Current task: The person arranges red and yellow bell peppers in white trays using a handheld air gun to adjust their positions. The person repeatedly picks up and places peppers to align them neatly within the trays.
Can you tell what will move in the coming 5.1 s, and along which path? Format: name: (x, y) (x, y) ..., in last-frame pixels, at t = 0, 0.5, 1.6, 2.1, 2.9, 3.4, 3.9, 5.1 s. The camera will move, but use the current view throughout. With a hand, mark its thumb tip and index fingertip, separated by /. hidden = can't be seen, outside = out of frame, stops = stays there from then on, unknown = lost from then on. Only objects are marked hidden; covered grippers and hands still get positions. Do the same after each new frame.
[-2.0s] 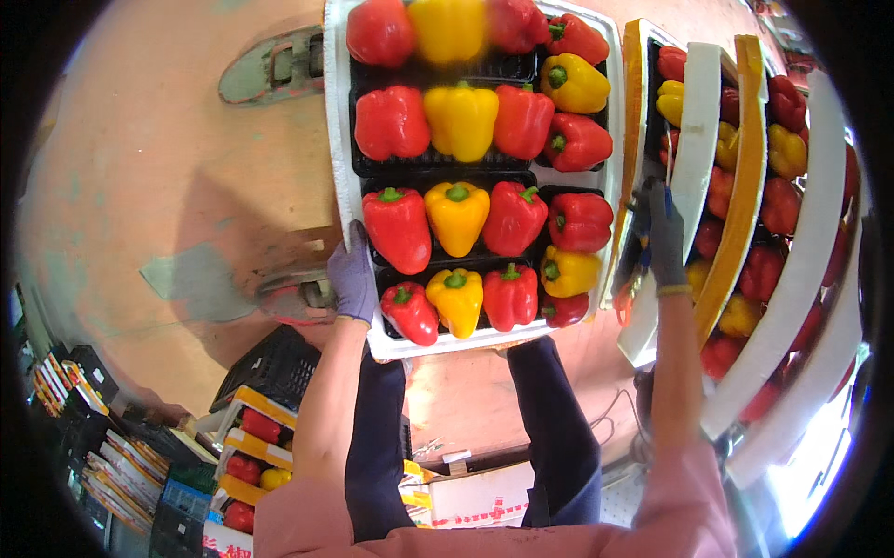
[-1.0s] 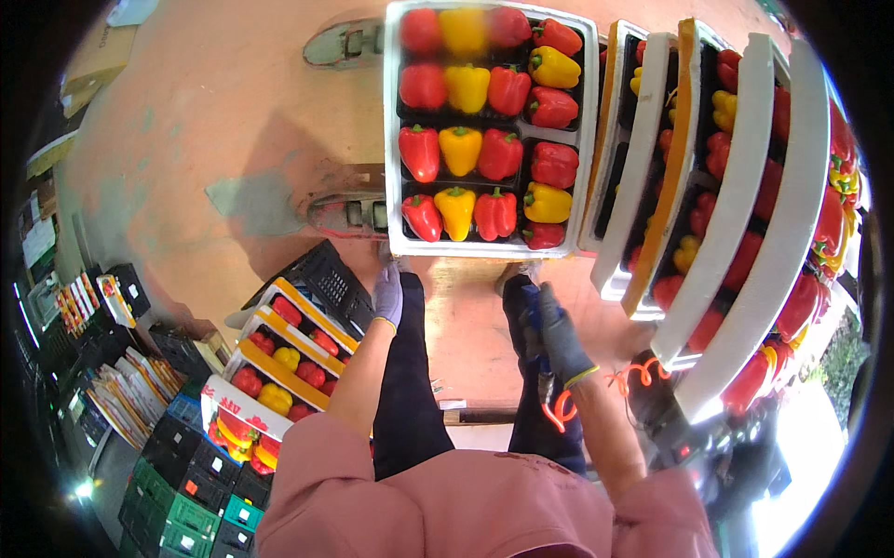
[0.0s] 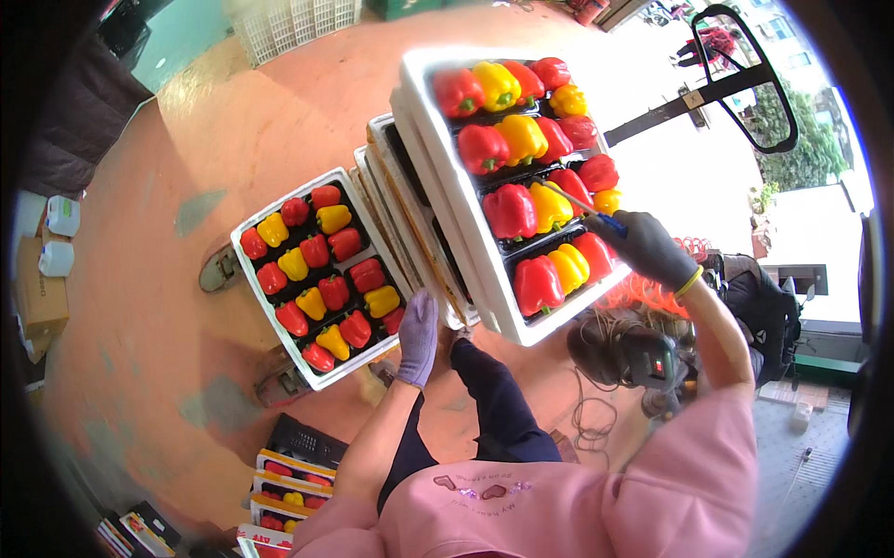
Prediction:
blue air gun with metal nozzle: (606, 223) (593, 114) (653, 320) (663, 210) (616, 163) (613, 172) (595, 184) (611, 177)
white foam tray of peppers: (524, 179) (524, 179) (532, 180) (525, 180) (532, 172) (533, 174) (505, 184) (524, 155)
orange coiled air hose: (645, 290) (674, 214) (656, 241) (667, 253) (660, 185) (648, 171) (662, 175) (718, 163)
left hand: (429, 301)/(422, 292) (470, 203)/(432, 199) (433, 212)/(419, 212) (431, 211)/(412, 212) (439, 222)/(428, 216) (424, 233)/(412, 229) (409, 258)/(388, 250) (486, 138)/(466, 123)
right hand: (606, 236)/(615, 239) (599, 125)/(615, 141) (656, 313)/(651, 322) (656, 206)/(657, 224) (605, 166)/(598, 168) (602, 172)/(597, 178) (582, 183)/(584, 190) (603, 172)/(603, 177)

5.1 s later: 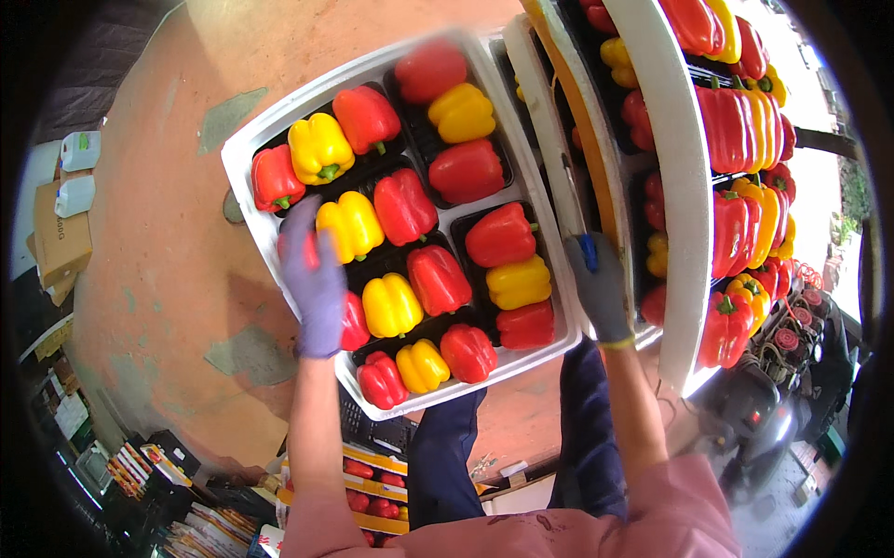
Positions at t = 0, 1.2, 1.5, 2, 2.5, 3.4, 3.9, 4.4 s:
blue air gun with metal nozzle: (588, 251) (700, 444) (774, 402) (815, 325) (771, 401) (813, 319) (805, 124) (814, 121)
orange coiled air hose: (789, 276) (769, 356) (803, 327) (812, 321) (798, 321) (802, 303) (823, 256) (844, 253)
left hand: (327, 238)/(309, 214) (449, 222)/(422, 205) (617, 317)/(600, 286) (728, 341)/(737, 300) (743, 321)/(752, 292) (768, 274)/(771, 239) (747, 204)/(743, 182) (745, 215)/(741, 189)
right hand: (570, 246)/(580, 244) (684, 457)/(690, 428) (765, 405)/(763, 406) (810, 318)/(800, 340) (770, 392)/(760, 422) (809, 307)/(803, 333) (801, 108)/(802, 140) (810, 120)/(814, 140)

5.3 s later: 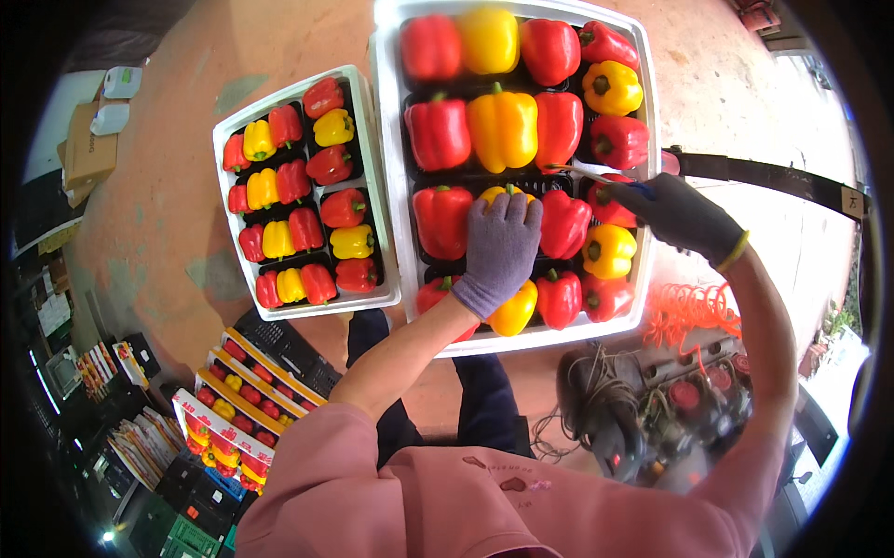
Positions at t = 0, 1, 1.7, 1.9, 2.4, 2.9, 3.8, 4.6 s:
blue air gun with metal nozzle: (631, 190) (644, 241) (632, 16) (699, 122) (685, 203) (507, 293) (376, 261) (529, 417)
white foam tray of peppers: (520, 170) (520, 170) (520, 170) (514, 177) (538, 169) (355, 245) (281, 228) (277, 224)
orange coiled air hose: (687, 310) (673, 346) (692, 271) (684, 290) (678, 328) (589, 333) (518, 334) (612, 371)
left hand: (536, 231)/(531, 204) (502, 175)/(498, 148) (403, 175)/(369, 161) (398, 192)/(396, 195) (407, 184)/(413, 192) (245, 275)/(259, 280) (223, 272)/(239, 273) (439, 327)/(429, 295)
right hand: (618, 200)/(608, 200) (622, 235)/(625, 272) (625, 18)/(640, 48) (677, 107)/(688, 130) (668, 199)/(657, 190) (473, 283)/(483, 277) (351, 260)/(385, 263) (525, 406)/(511, 429)

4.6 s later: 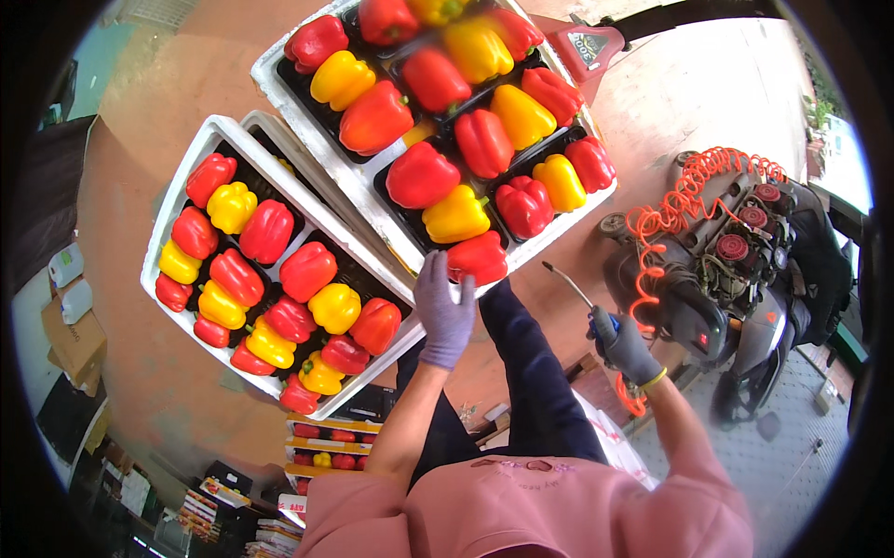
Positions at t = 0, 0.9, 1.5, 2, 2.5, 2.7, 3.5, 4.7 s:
blue air gun with metal nozzle: (603, 319) (493, 52) (340, 26) (511, 25) outside outside (611, 27) (690, 145)
orange coiled air hose: (657, 230) (732, 143) (620, 141) (655, 155) (651, 128) (664, 128) (692, 136) (693, 172)
left hand: (467, 279)/(439, 253) (425, 136)/(373, 114) (444, 122)/(398, 95) (457, 183)/(420, 153) (490, 121)/(466, 85) (508, 90)/(497, 55) (487, 67)/(480, 37) outside
right hand: (595, 310)/(592, 341) (476, 71)/(454, 57) (311, 43)/(315, 51) (498, 31)/(506, 25) outside outside outside/(611, 43) (682, 132)/(689, 167)

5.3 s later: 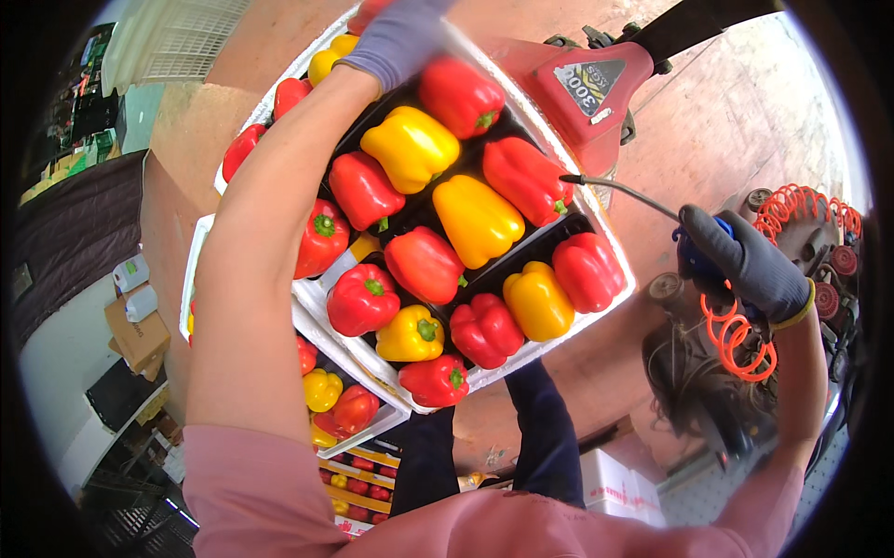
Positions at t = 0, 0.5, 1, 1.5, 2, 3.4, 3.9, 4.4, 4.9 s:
blue air gun with metal nozzle: (703, 234) (639, 137) (600, 105) (554, 97) (537, 169) (658, 320) (572, 429) (391, 348) (341, 270)
orange coiled air hose: (738, 328) (745, 288) (711, 293) (684, 324) (685, 328) (688, 411) (659, 389) (586, 475) (535, 401)
left hand: (450, 20)/outside (321, 29)/(313, 24) (565, 215)/(542, 171) (592, 216)/(557, 152) (567, 208)/(549, 177) (519, 358)/(502, 316) (440, 383)/(417, 357) (359, 367)/(343, 350) (367, 307)/(356, 302)
right hand: (685, 206)/(693, 266) (596, 127)/(662, 183) (561, 98)/(630, 142) (511, 94)/(601, 149) (484, 187)/(574, 211) (639, 297)/(644, 341) (545, 427)/(587, 431) (378, 367)/(410, 348) (328, 292)/(369, 266)

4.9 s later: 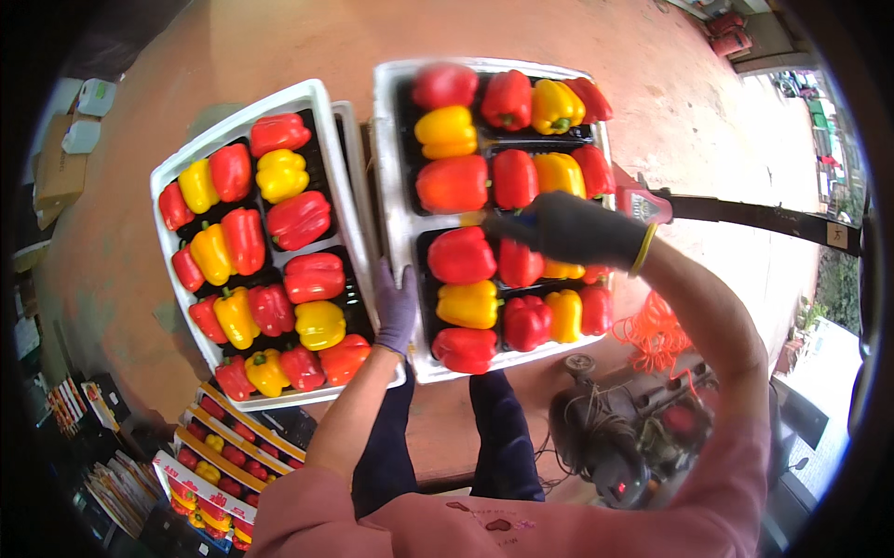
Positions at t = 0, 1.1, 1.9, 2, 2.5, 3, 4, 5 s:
blue air gun with metal nozzle: (520, 223) (613, 154) (538, 154) (447, 132) (316, 151) (552, 288) (542, 272) (565, 157)
yellow-taped foam tray of peppers: (500, 216) (492, 218) (365, 273) (316, 273) (263, 268) (270, 272) (238, 262) (238, 262)
orange coiled air hose: (654, 328) (637, 306) (578, 383) (536, 383) (411, 316) (584, 386) (615, 363) (657, 295)
left hand: (409, 267)/(386, 258) (396, 247)/(394, 275) (239, 356)/(232, 340) (206, 358)/(195, 337) (182, 346)/(188, 338) (164, 348)/(173, 339) (452, 287)/(425, 268) (461, 163)/(426, 135)
right hand: (508, 231)/(532, 233) (602, 146)/(589, 140) (506, 155)/(487, 154) (416, 142)/(401, 145) (281, 147)/(295, 163) (540, 258)/(537, 295) (539, 287)/(534, 262) (548, 152)/(580, 177)

